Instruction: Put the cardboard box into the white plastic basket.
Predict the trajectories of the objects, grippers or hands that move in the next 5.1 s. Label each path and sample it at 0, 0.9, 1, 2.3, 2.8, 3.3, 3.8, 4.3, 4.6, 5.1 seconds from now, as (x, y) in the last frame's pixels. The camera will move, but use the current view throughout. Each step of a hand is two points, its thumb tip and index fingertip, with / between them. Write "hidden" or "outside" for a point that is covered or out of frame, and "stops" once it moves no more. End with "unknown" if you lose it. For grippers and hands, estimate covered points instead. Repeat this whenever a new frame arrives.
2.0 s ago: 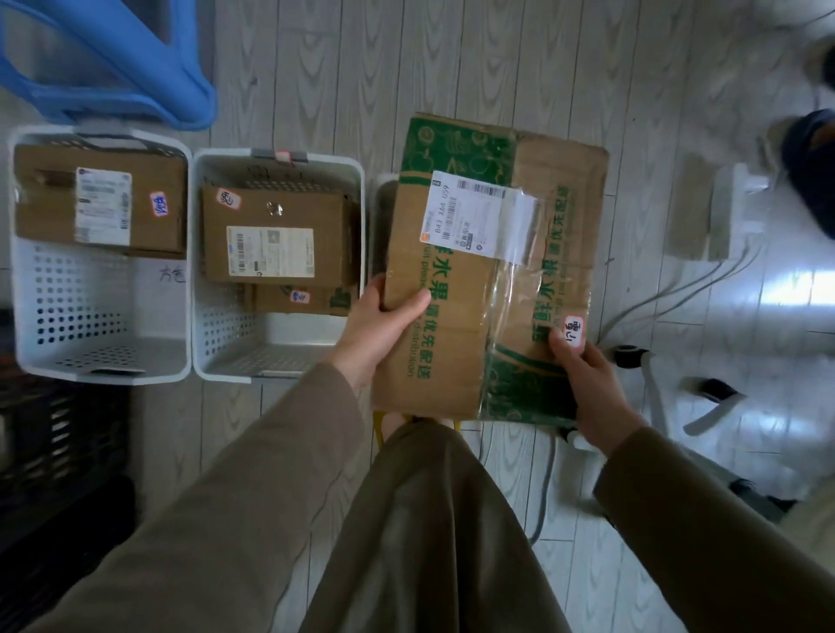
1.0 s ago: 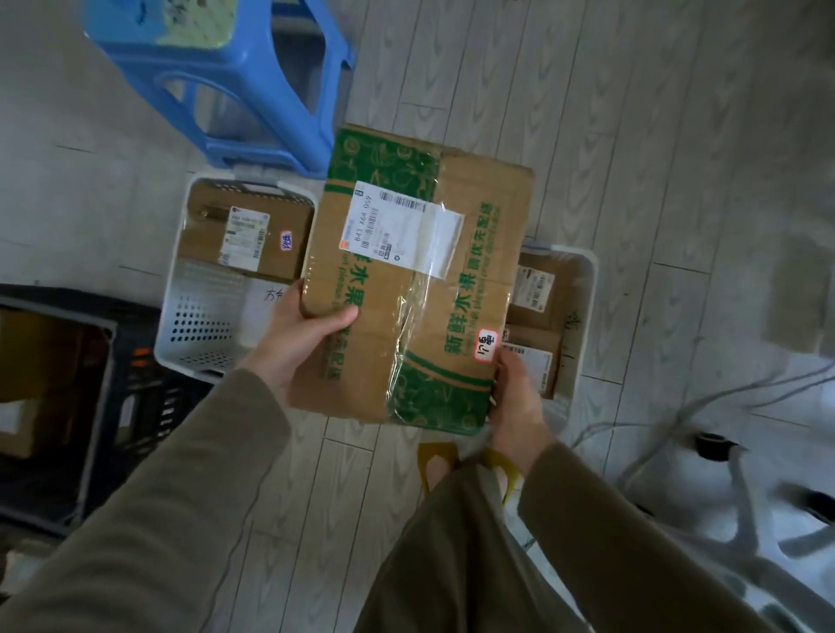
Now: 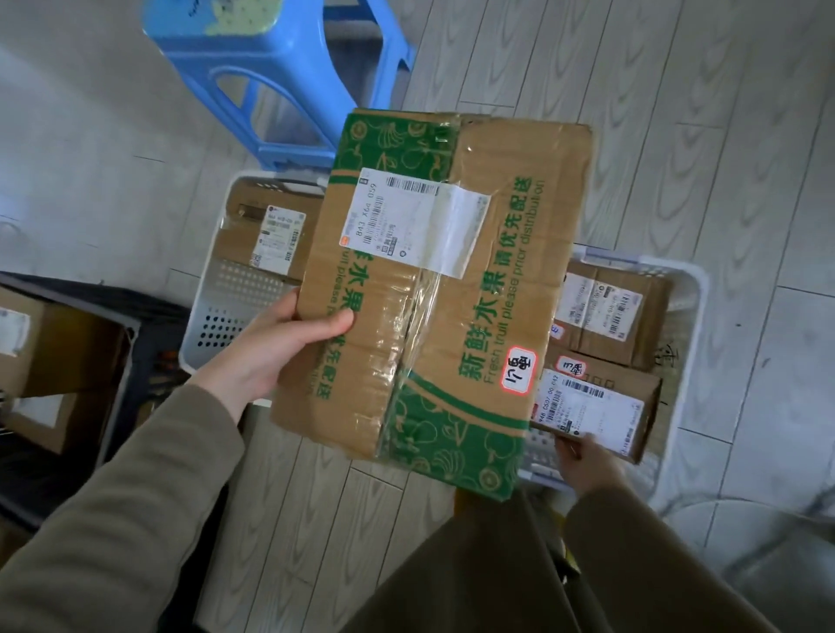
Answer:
small brown box with black characters: (594, 405) (621, 429) (608, 424) (577, 423) (571, 419) (573, 414) stops
left hand: (355, 318)/(353, 296) (359, 323)/(358, 293) (354, 322)/(355, 297) (359, 332)/(354, 302) (352, 328)/(350, 307) (359, 335)/(348, 303) (354, 328)/(350, 310) stops
right hand: (552, 430)/(568, 444) (600, 508)/(602, 500) (576, 490)/(583, 488) (645, 449)/(628, 434) (625, 399)/(608, 423) (612, 418)/(616, 415) (618, 438)/(618, 435) (626, 437)/(621, 423) (638, 440)/(638, 422) (619, 434)/(610, 420)

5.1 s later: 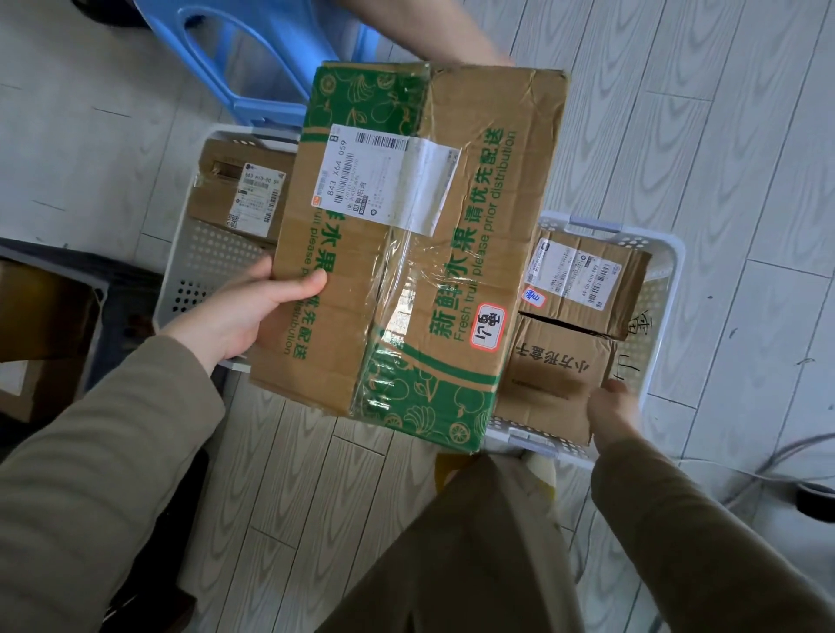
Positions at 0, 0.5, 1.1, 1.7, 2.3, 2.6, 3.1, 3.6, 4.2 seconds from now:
green and brown printed fruit box: (410, 252) (418, 262) (524, 301) (625, 348) (585, 334) (586, 337) (590, 333) (587, 345) (587, 345)
small brown box with black characters: (555, 378) (593, 356) hidden hidden hidden hidden hidden hidden hidden
left hand: (332, 280)/(330, 261) (334, 274)/(332, 256) (452, 306)/(414, 277) (575, 350)/(537, 313) (531, 342)/(508, 316) (526, 346)/(510, 325) (518, 337)/(495, 333) (395, 254)/(384, 271) unknown
right hand: (594, 397)/(586, 385) (533, 300)/(510, 303) (709, 332)/(647, 352) (799, 401)/(752, 407) (722, 377)/(682, 384) (726, 376)/(682, 381) (738, 372)/(694, 389) (682, 208)/(642, 234) unknown

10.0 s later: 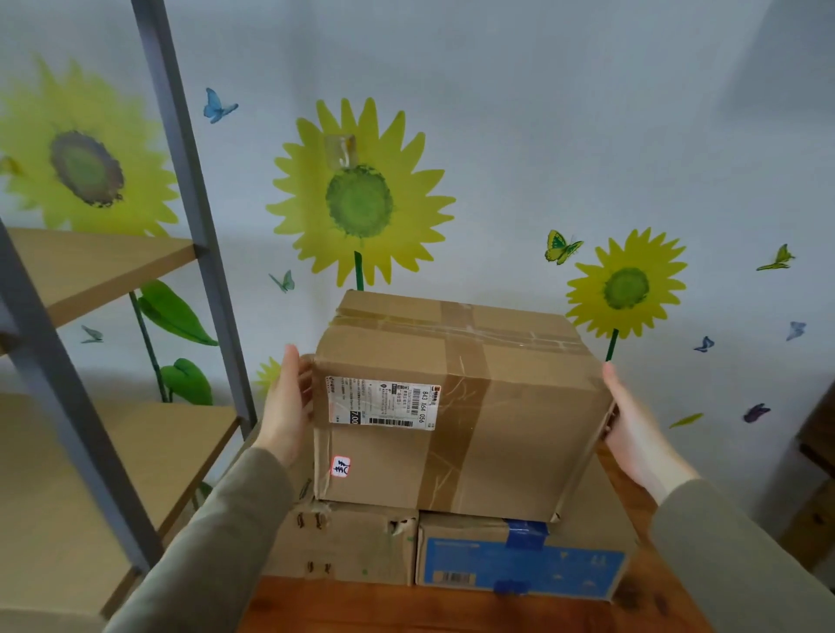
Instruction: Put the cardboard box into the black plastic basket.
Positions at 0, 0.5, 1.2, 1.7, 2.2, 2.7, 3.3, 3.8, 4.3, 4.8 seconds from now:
large plain taped cardboard box: (457, 411) (459, 394) (482, 367) (502, 353) (530, 359) (541, 383) (618, 462) outside outside hidden
left hand: (291, 344)/(327, 359) (349, 349)/(343, 342) (401, 282)/(351, 256) (451, 352)/(410, 340) (468, 350)/(441, 339) (466, 337)/(459, 311) (529, 374)/(539, 345) (740, 548)/(750, 492) outside outside
right hand: (595, 356)/(574, 366) (601, 354)/(585, 362) (639, 367)/(625, 370) (655, 383)/(633, 390) (636, 360)/(633, 354) (649, 399)/(638, 404) (759, 527)/(780, 522) outside unknown

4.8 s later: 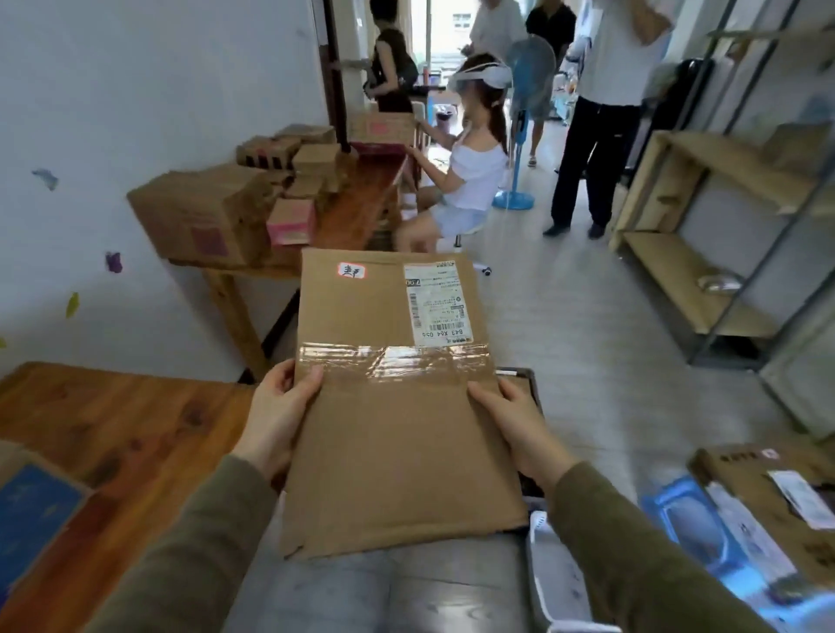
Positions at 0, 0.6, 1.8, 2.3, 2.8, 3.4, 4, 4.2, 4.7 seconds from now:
large plain taped cardboard box: (398, 398) (437, 365) (469, 410) (478, 410) (474, 399) (490, 400) (487, 394) (476, 386) (426, 389)
left hand: (324, 366)/(320, 359) (397, 344)/(391, 337) (439, 396)/(423, 407) (449, 398)/(438, 405) (445, 392)/(439, 398) (462, 398)/(454, 401) (460, 394)/(452, 396) (448, 387)/(442, 389) (401, 387)/(393, 391)
right hand: (466, 382)/(462, 375) (486, 363)/(485, 358) (503, 404)/(502, 410) (513, 411)/(511, 415) (509, 401)/(505, 403) (523, 406)/(518, 406) (519, 401)/(514, 401) (511, 393)/(507, 396) (466, 398)/(466, 400)

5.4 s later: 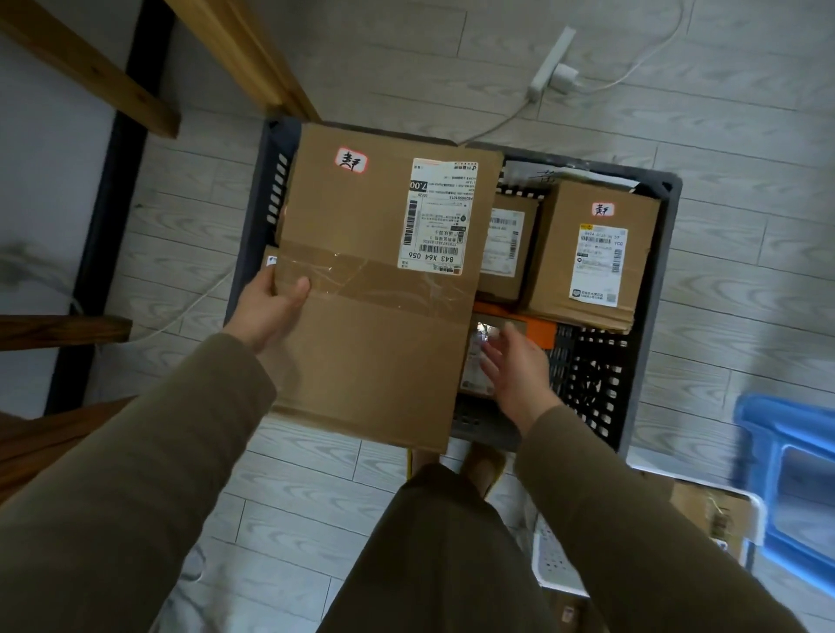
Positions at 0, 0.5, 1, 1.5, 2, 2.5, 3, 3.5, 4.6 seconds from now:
medium brown box with yellow-cornered label: (594, 257) (590, 259) (595, 263) (579, 334) (567, 361) (548, 360) (549, 364) (517, 369) (508, 368)
right hand: (503, 329)/(495, 331) (546, 297)/(536, 310) (548, 305)/(542, 313) (539, 379)/(530, 382) (541, 413)/(538, 419) (561, 421)/(565, 427) (574, 427)/(575, 431) (558, 404)/(563, 404) (525, 397)/(541, 398)

